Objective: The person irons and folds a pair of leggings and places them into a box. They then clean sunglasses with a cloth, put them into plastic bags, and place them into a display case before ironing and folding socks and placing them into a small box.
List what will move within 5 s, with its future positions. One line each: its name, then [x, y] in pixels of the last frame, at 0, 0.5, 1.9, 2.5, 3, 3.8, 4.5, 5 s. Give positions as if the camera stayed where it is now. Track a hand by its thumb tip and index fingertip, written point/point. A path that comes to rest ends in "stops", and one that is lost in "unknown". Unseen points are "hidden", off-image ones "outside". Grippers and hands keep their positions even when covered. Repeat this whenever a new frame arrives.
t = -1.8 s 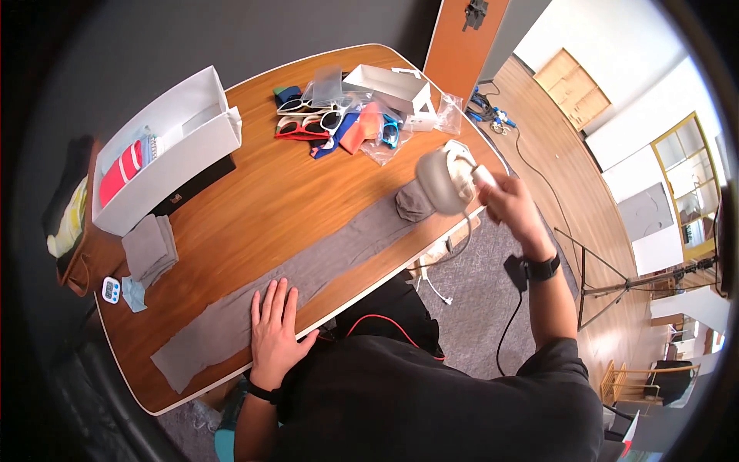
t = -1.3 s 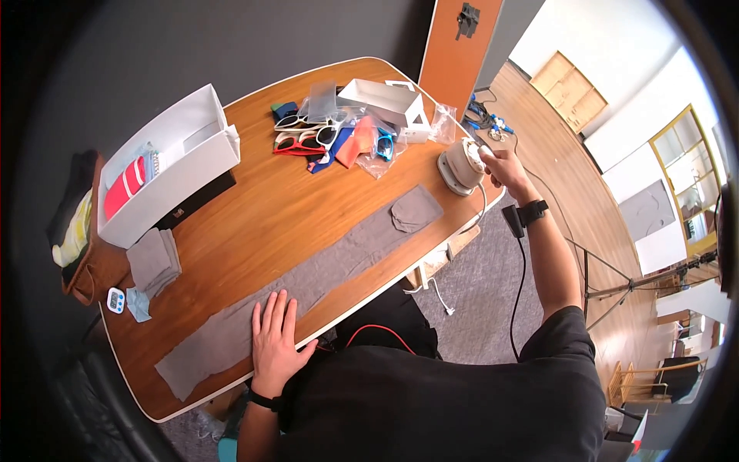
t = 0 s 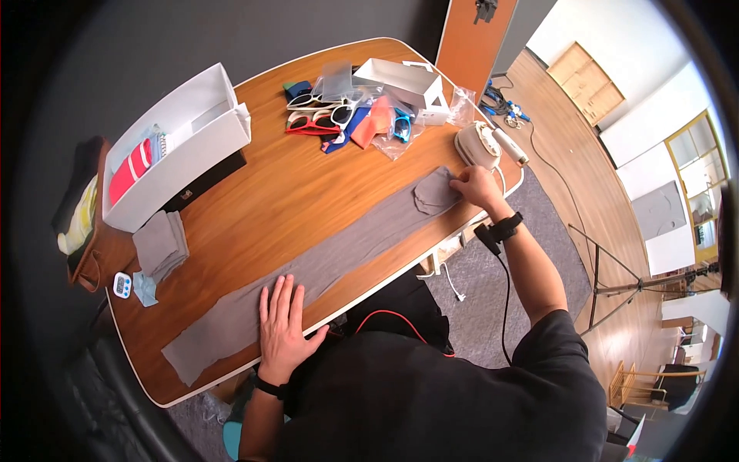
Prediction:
cream handheld iron: [480, 146] [480, 146] [480, 146] [480, 146] [480, 146] [480, 146] [480, 149] [397, 211]
right hand: [452, 183]/[461, 184] [433, 189]/[444, 189] [387, 236]/[393, 229] [385, 235]/[393, 229] [375, 243]/[383, 201] [388, 242]/[394, 192] [495, 131]/[503, 153] [422, 204]/[423, 229]

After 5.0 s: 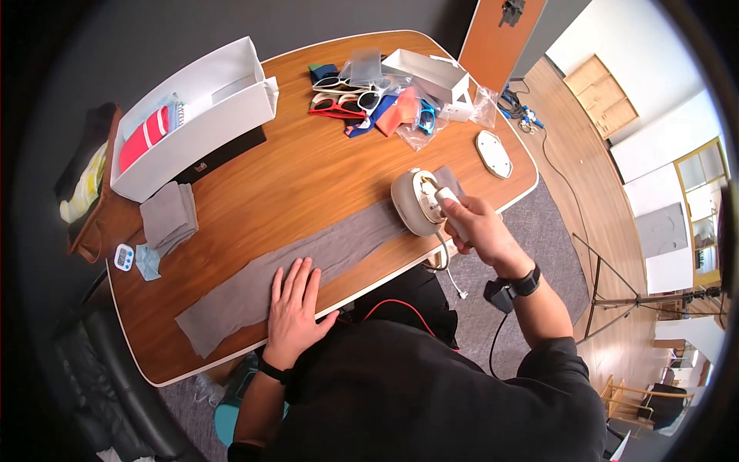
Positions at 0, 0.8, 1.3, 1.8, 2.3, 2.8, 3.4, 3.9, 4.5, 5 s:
cream handheld iron: [421, 200] [394, 211] [372, 220] [354, 231] [336, 238] [319, 250] [355, 240] [508, 151] [499, 149] [500, 149]
left hand: [332, 312]/[317, 270] [332, 311]/[316, 270] [332, 311]/[316, 271] [332, 312]/[316, 271] [318, 319]/[290, 277] stops
right hand: [447, 196]/[445, 220] [411, 211]/[420, 231] [389, 225]/[395, 241] [369, 237]/[377, 252] [350, 247]/[361, 260] [328, 263]/[340, 270] [375, 262]/[380, 257] [527, 149]/[531, 169] [515, 139]/[521, 159] [448, 186]/[462, 188]

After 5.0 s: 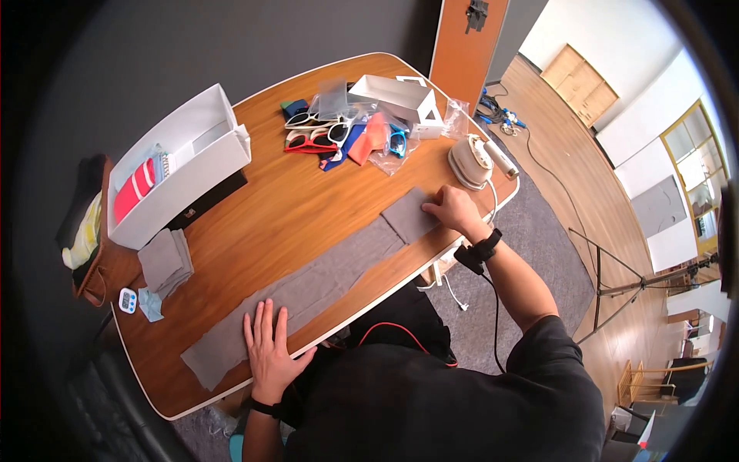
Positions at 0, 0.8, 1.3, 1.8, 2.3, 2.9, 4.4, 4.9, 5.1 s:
right hand: [425, 206]/[440, 205] [401, 220]/[413, 218] [367, 255]/[381, 247] [369, 255]/[372, 221] [373, 255]/[381, 209] [360, 279]/[353, 231] [373, 250]/[384, 240] [356, 278]/[355, 235] [353, 287]/[345, 241]

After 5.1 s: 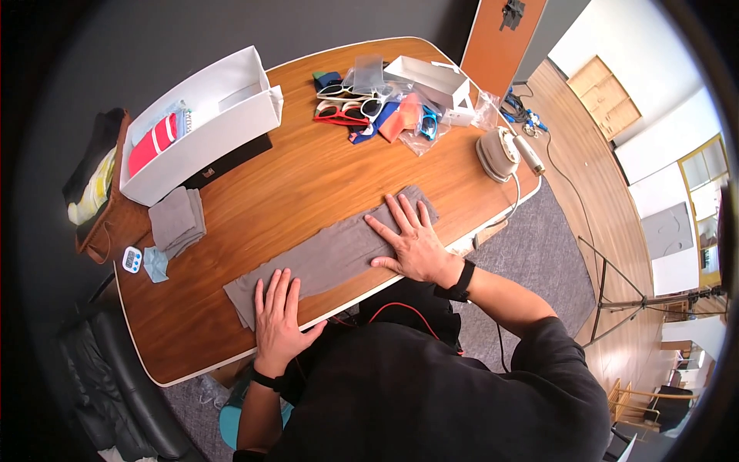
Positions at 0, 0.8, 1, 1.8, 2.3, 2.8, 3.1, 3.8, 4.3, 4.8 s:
cream handheld iron: [501, 154] [501, 154] [501, 154] [500, 154] [446, 192] [400, 213] [387, 216] [351, 235] [311, 253] [281, 272]
grey leggings: [335, 251] [345, 239] stops
left hand: [321, 321]/[295, 280] [316, 324]/[290, 278] [315, 326]/[286, 280] [277, 278]/[255, 252] [293, 310]/[276, 284] [290, 310]/[275, 284] [289, 310]/[275, 284] [289, 309]/[275, 285] [289, 310]/[271, 289] [288, 311]/[271, 291]
right hand: [372, 263]/[370, 214] [406, 230]/[411, 185] [418, 224]/[422, 180] [515, 146]/[524, 144] [476, 187]/[476, 200] [406, 210]/[414, 222] [392, 214]/[403, 225] [356, 237]/[368, 241] [316, 259]/[332, 261] [287, 286]/[300, 274]

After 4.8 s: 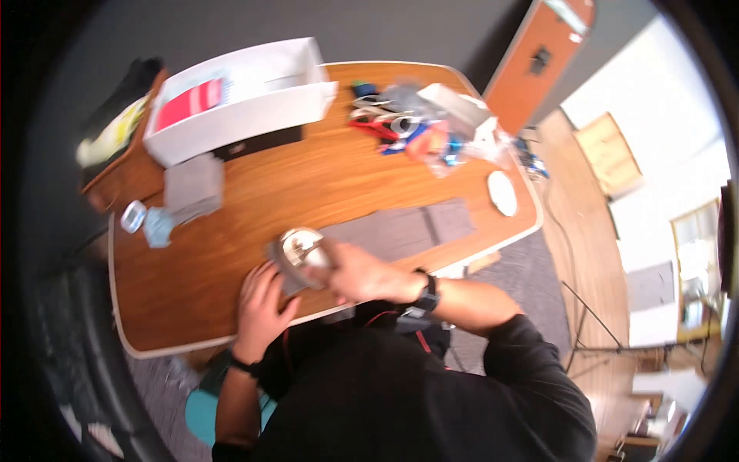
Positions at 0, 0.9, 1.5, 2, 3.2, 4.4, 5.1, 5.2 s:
cream handheld iron: [301, 256] [516, 189] [509, 188] stops
grey leggings: [383, 234] [383, 234] [383, 234] [384, 232] [360, 239] [333, 247] [336, 246] [329, 248]
right hand: [308, 270]/[319, 262] [533, 183]/[535, 196] [517, 172]/[522, 173] [464, 213]/[472, 215] [424, 228]/[435, 212] [381, 234]/[393, 229] [368, 232]/[383, 232] [346, 240]/[361, 234]

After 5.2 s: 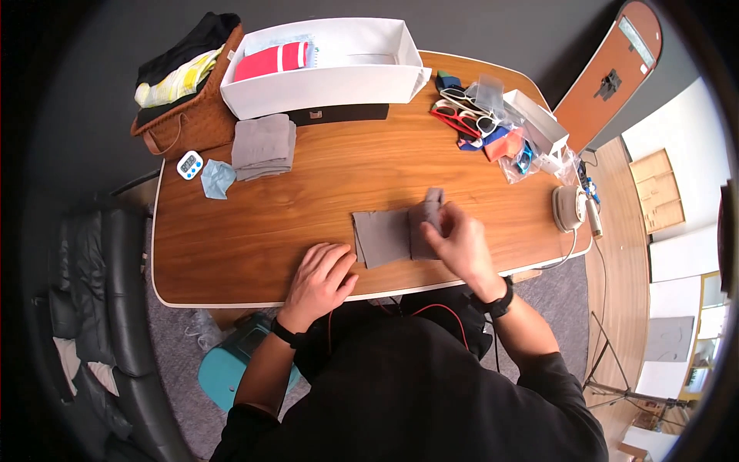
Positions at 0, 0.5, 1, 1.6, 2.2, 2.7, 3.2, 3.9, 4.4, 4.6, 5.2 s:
grey leggings: [402, 232] [384, 235] [387, 234] [383, 242] [392, 253] [388, 295] [309, 197] [260, 145] stops
large white storage box: [322, 69] [322, 69] [322, 69] [322, 69] [322, 69] [322, 69] [322, 69] [322, 69] [322, 69] [323, 68] [344, 48]
left hand: [352, 276]/[352, 256] [351, 265]/[347, 253] [386, 266]/[381, 212] [377, 226]/[374, 212] [386, 302]/[391, 244] [362, 303]/[379, 287] [283, 184]/[287, 181] [214, 164]/[203, 161] [219, 190]/[213, 177] [239, 103]/[250, 69] [257, 77]/[247, 71]
right hand: [423, 227]/[437, 224] [418, 240]/[422, 233] [402, 253]/[398, 220] [404, 253]/[402, 213] [407, 303]/[403, 247] [418, 300]/[400, 283] [333, 180]/[336, 196] [401, 58]/[411, 57] [413, 73]/[417, 82] [416, 71]/[416, 71] [453, 46]/[453, 56]

